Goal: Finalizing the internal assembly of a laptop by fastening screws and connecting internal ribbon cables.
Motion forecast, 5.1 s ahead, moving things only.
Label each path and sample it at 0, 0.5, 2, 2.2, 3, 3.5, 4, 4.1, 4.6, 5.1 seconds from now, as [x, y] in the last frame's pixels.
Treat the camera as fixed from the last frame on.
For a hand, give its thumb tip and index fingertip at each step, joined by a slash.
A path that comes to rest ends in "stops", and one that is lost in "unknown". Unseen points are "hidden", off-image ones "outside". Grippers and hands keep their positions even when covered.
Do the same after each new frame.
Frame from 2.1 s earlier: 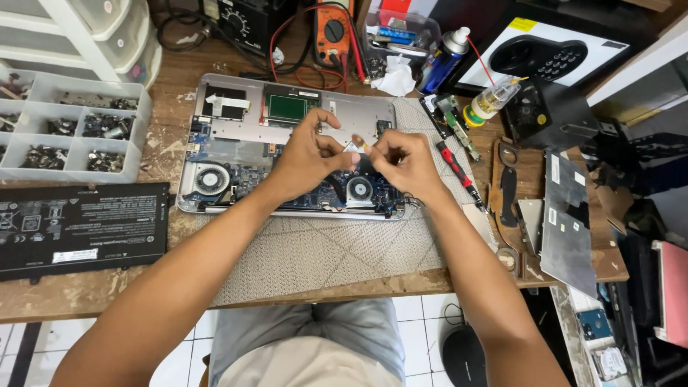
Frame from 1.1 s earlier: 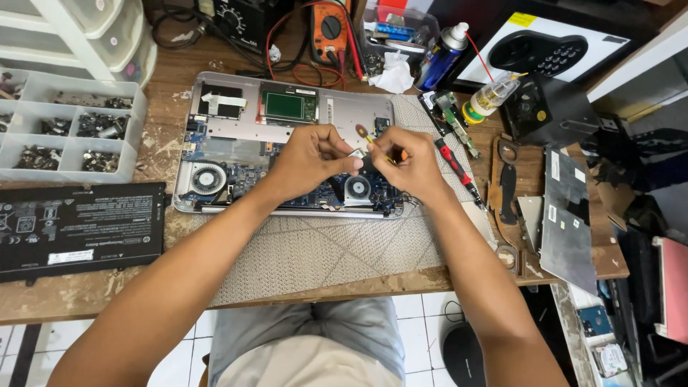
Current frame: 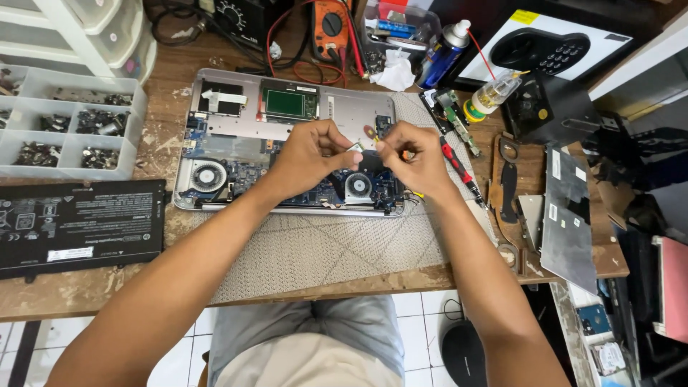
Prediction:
right hand: [375, 145]/[381, 156] [373, 142]/[382, 157] [364, 145]/[365, 149] [366, 143]/[368, 149] [368, 143]/[370, 150] [367, 143]/[369, 151] [372, 140]/[374, 145] [371, 143]/[373, 146] stops

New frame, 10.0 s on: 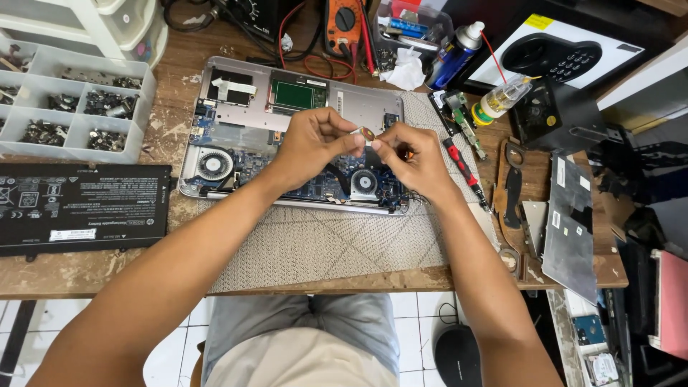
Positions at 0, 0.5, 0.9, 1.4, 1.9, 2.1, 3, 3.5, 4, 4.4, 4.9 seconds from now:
left hand: [364, 141]/[360, 132] [366, 147]/[362, 137] [363, 135]/[358, 127] [363, 140]/[361, 128] [359, 131]/[361, 119] [356, 135]/[359, 115] [365, 141]/[354, 126] [364, 140]/[352, 128] stops

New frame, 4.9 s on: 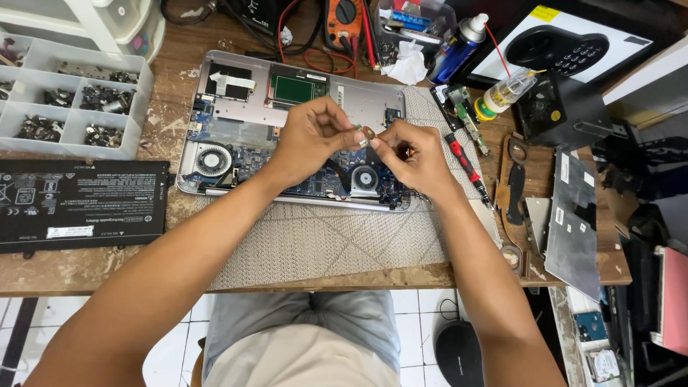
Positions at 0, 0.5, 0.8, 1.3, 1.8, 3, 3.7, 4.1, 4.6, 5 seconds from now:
small yellow-handled brush: [370, 134] [370, 136] [370, 135] [371, 136] [387, 141] [380, 148] [384, 141] [378, 141] [377, 146] [378, 138]
left hand: [365, 136]/[352, 128] [365, 141]/[354, 132] [363, 132]/[350, 126] [364, 137]/[352, 127] [367, 140]/[354, 128] [361, 145]/[360, 122] [357, 148]/[358, 109] [360, 155]/[362, 112] [365, 155]/[364, 118] [367, 147]/[368, 126]
right hand: [372, 140]/[376, 148] [373, 141]/[376, 148] [373, 141]/[376, 149] [373, 141]/[377, 149] [384, 146]/[393, 157] [376, 154]/[386, 160] [383, 144]/[391, 156] [378, 146]/[388, 156] [377, 150]/[388, 160] [379, 141]/[384, 151]

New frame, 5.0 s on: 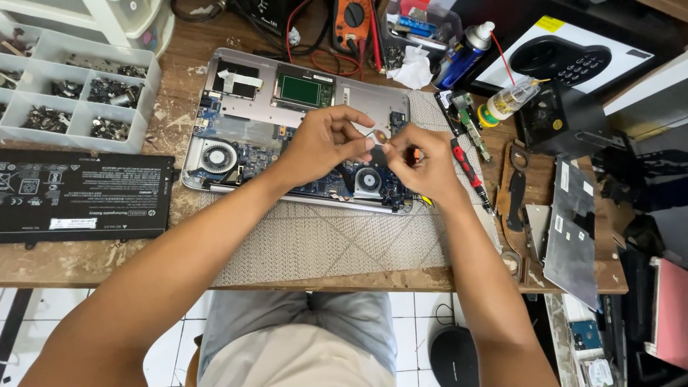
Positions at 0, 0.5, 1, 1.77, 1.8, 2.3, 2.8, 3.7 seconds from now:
small white ribbon cable: [372, 138] [368, 139] [369, 139] [371, 156] [372, 153] [374, 143] [369, 139] [362, 125]
small yellow-handled brush: [384, 141] [377, 138] [376, 141] [399, 152] [400, 151] [391, 139] [376, 137] [373, 142]
left hand: [373, 149]/[374, 128] [373, 155]/[375, 122] [373, 156]/[372, 119] [372, 167]/[376, 124] [372, 167]/[376, 124] [375, 160]/[374, 123] [376, 154]/[369, 117] [369, 148]/[367, 122]
right hand: [385, 144]/[389, 153] [378, 145]/[380, 153] [378, 148]/[373, 151] [383, 154]/[378, 153] [384, 152]/[378, 151] [385, 142]/[385, 143] [383, 145]/[379, 150] [374, 150]/[380, 157]

